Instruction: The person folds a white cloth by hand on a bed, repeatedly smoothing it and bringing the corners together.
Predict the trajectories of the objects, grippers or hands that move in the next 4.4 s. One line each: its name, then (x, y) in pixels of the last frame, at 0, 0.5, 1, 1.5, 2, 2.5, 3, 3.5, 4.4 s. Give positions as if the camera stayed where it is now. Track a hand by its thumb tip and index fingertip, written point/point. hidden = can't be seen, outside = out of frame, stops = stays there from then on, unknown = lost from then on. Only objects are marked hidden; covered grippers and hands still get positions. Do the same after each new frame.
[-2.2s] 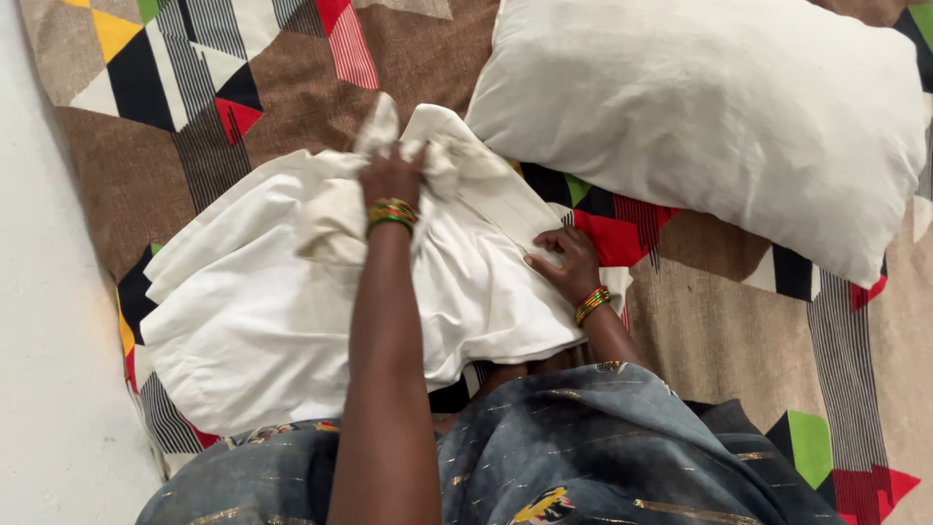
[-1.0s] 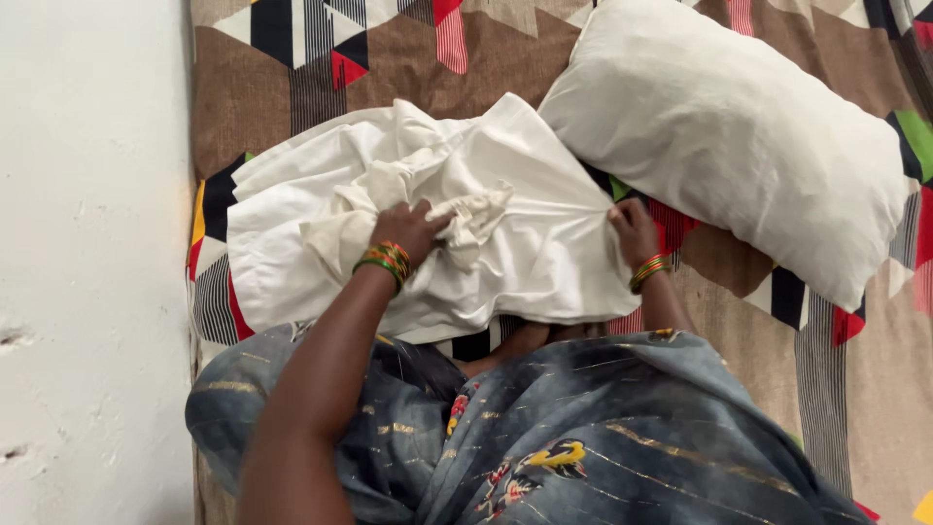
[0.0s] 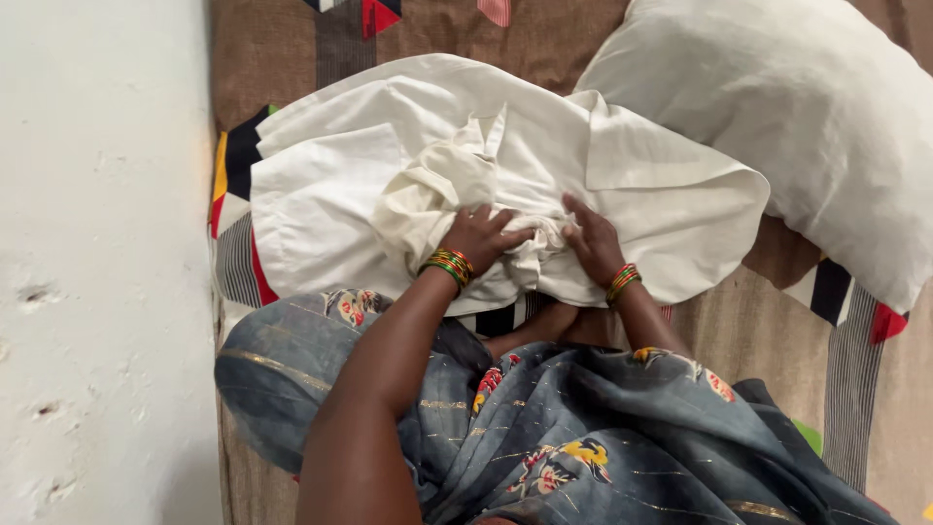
white pillowcase cloth: (503, 182) (503, 201) (495, 192) (462, 180) (423, 160) (402, 143) (424, 143) (414, 123) (437, 126)
crumpled cream rag: (452, 197) (346, 144) (411, 183) (379, 169) (396, 186) (385, 145) (344, 180) (350, 150) (317, 105)
left hand: (505, 242)/(533, 231) (373, 168)/(373, 142) (444, 189)/(464, 174) (420, 172)/(421, 143) (428, 176)/(443, 166) (388, 131)/(401, 105) (381, 173)/(393, 138) (353, 139)/(373, 123) (309, 115)/(305, 81)
right hand: (564, 229)/(568, 194) (553, 242)/(566, 193) (542, 244)/(550, 199) (434, 266)/(425, 252) (448, 265)/(447, 264) (448, 261)/(446, 261) (393, 248)/(391, 232) (403, 266)/(403, 265) (403, 270)/(402, 268)

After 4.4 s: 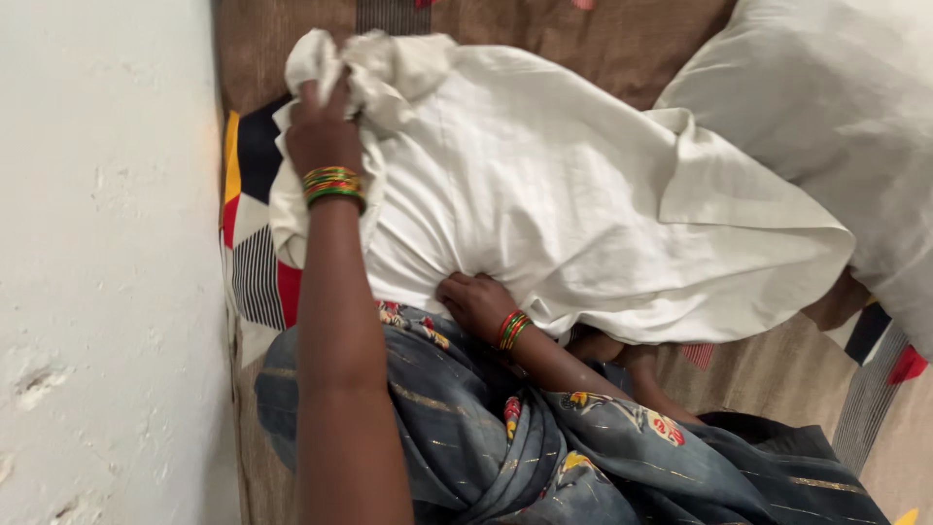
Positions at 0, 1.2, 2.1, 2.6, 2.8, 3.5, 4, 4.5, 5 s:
white pillowcase cloth: (554, 204) (569, 211) (475, 225) (475, 225) (475, 225) (467, 164) (474, 172) (492, 176) (537, 202)
crumpled cream rag: (357, 102) (431, 124) (479, 128) (617, 148) (677, 60) (580, 115) (556, 105) (561, 134) (756, 230)
left hand: (346, 113)/(345, 71) (471, 145)/(474, 102) (455, 126)/(448, 109) (571, 213)/(560, 141) (481, 135)/(462, 83) (443, 134)/(421, 82) (473, 141)/(464, 92) (470, 151)/(461, 95) (384, 109)/(358, 45)
right hand: (446, 301)/(445, 298) (445, 300)/(444, 296) (508, 240)/(485, 227) (624, 156)/(624, 138) (622, 115)/(632, 88) (586, 133)/(564, 87) (563, 145)/(550, 98) (571, 164)/(546, 127) (724, 250)/(732, 198)

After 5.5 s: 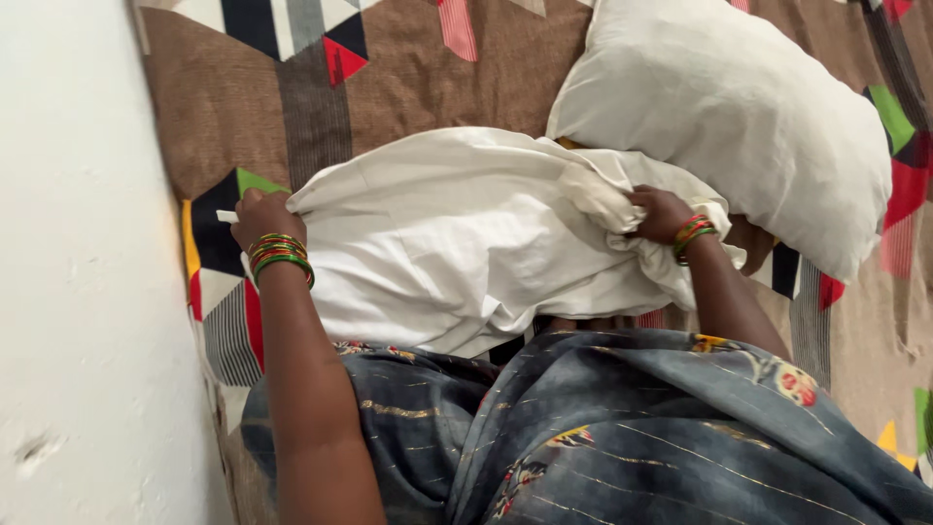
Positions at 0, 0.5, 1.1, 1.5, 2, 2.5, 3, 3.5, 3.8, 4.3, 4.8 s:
white pillowcase cloth: (466, 233) (520, 229) (566, 6) (498, 144) (507, 175) (481, 150) (480, 158) (480, 168) (487, 155) (483, 164) (483, 173)
crumpled cream rag: (641, 219) (701, 121) (876, 5) (749, 208) (747, 216) (515, 195) (526, 210) (603, 191) (549, 217) (632, 209) (598, 208)
left hand: (289, 213)/(288, 198) (266, 177)/(255, 179) outside (242, 267)/(269, 235) (357, 290)/(340, 237) (440, 270)/(397, 218) (438, 280)/(387, 216) (494, 281)/(475, 219) (511, 275)/(500, 233) (499, 256)/(506, 234) (495, 282)/(491, 279)
right hand: (625, 235)/(624, 194) (687, 113)/(706, 72) (858, 28)/(871, 3) (713, 218)/(704, 189) (733, 224)/(721, 179) (493, 224)/(473, 189) (514, 242)/(498, 216) (600, 213)/(577, 181) (514, 241)/(499, 219) (616, 230)/(604, 205) (597, 233)/(573, 198)

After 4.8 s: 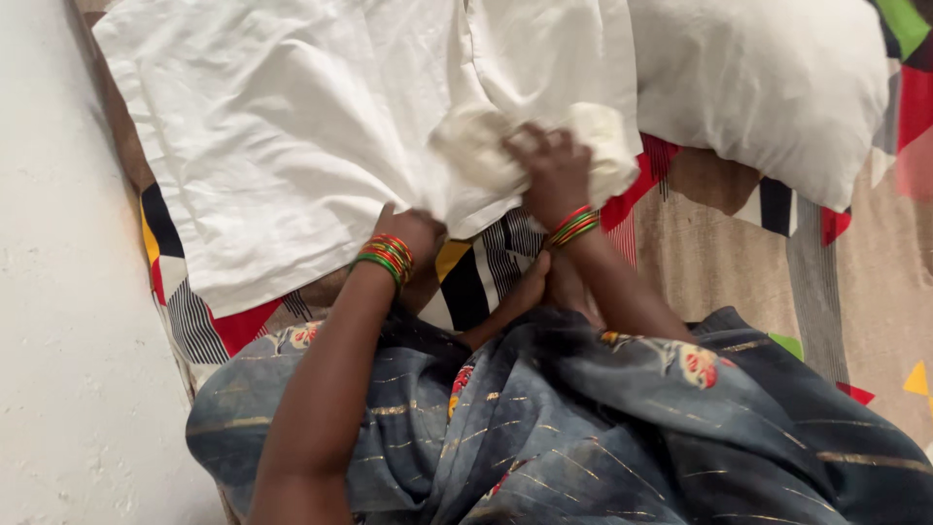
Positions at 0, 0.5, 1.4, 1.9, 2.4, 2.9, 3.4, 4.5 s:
white pillowcase cloth: (372, 117) (369, 117) (363, 114) (359, 109) (348, 129) stops
crumpled cream rag: (539, 150) (559, 150) (552, 135) (667, 134) (545, 121) (566, 148) (550, 157) (561, 140)
left hand: (445, 240)/(445, 239) (474, 255)/(474, 201) (531, 204)/(522, 172) (527, 214)/(534, 195) (527, 267)/(544, 234) (514, 258)/(538, 237) (515, 252)/(536, 231) (526, 239)/(545, 215)
right hand: (544, 177)/(511, 142) (561, 166)/(538, 140) (532, 161)/(514, 140) (653, 148)/(664, 106) (557, 138)/(519, 121) (572, 165)/(546, 149) (564, 178)/(528, 163) (551, 166)/(519, 142)

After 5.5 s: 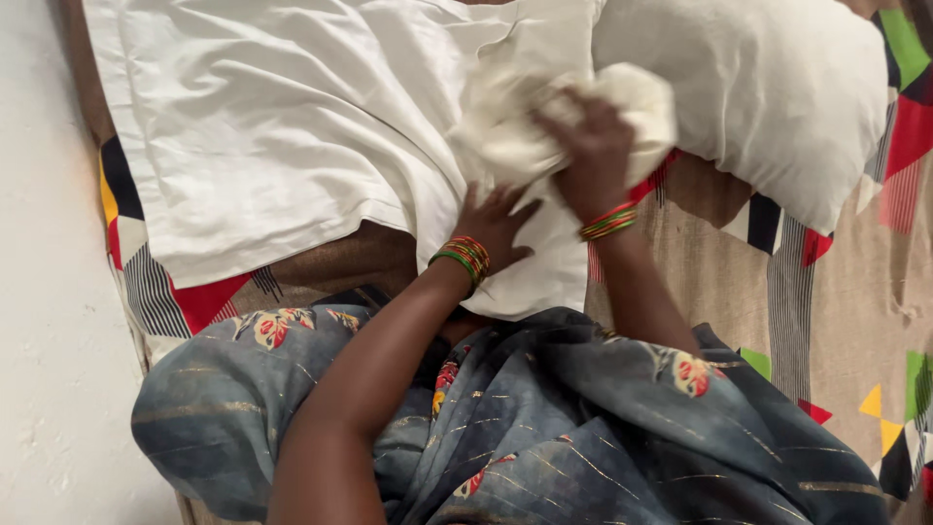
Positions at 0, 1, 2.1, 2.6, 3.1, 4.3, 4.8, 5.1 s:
white pillowcase cloth: (350, 131) (352, 138) (340, 148) (336, 146) (333, 146) (328, 155) (336, 146) (332, 158)
crumpled cream rag: (561, 120) (595, 121) (535, 157) (524, 124) (537, 185) (534, 178) (547, 121) (574, 164)
left hand: (526, 270)/(537, 220) (505, 257)/(518, 249) (487, 277)/(499, 275) (483, 269)/(499, 267) (494, 262)/(505, 260) (489, 266)/(493, 268) stops
right hand: (568, 150)/(538, 118) (585, 150)/(564, 109) (543, 176)/(509, 143) (526, 127)/(502, 98) (530, 205)/(497, 186) (506, 194)/(474, 176) (544, 111)/(526, 82) (569, 175)/(542, 139)

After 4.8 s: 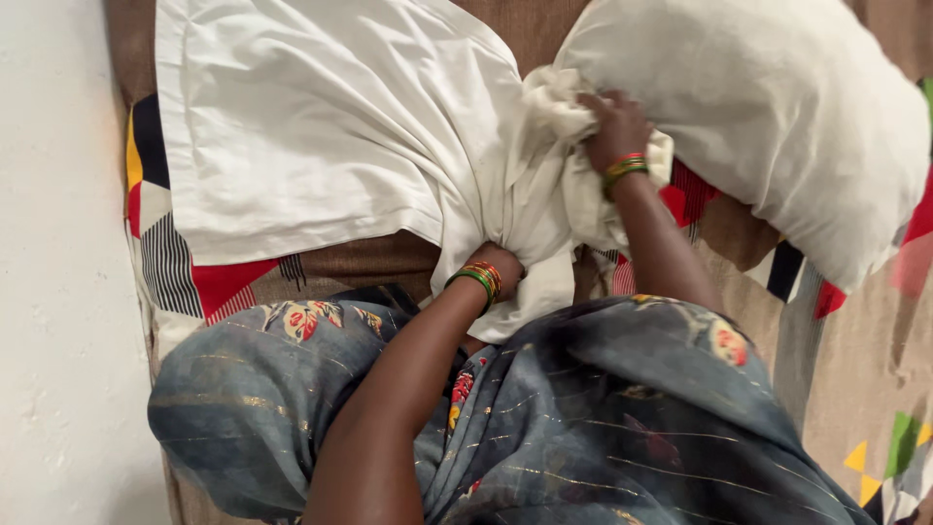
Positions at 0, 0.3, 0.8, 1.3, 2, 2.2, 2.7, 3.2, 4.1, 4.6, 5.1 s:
white pillowcase cloth: (372, 139) (365, 149) (355, 148) (360, 149) (359, 142) (364, 135) (463, 157) (470, 177) (460, 169) (464, 168) (466, 181)
crumpled cream rag: (590, 146) (616, 195) (586, 182) (570, 191) (553, 169) (557, 175) (753, 134) (783, 140) (578, 169) (570, 160) (521, 162)
left hand: (506, 281)/(514, 280) (504, 285)/(510, 287) (506, 285)/(509, 284) (509, 283)/(515, 284) (503, 280)/(509, 278) (506, 277)/(520, 276) (633, 300)/(644, 287) (551, 332)/(586, 285) (527, 270)/(552, 252) (528, 263)/(535, 260) (515, 270)/(519, 266)
right hand: (589, 135)/(576, 104) (608, 204)/(589, 165) (574, 179)/(557, 146) (573, 202)/(545, 167) (540, 161)/(556, 121) (557, 181)/(573, 135) (742, 141)/(791, 83) (774, 155)/(816, 112) (546, 161)/(525, 134) (564, 162)/(539, 125) (485, 145)/(465, 124)

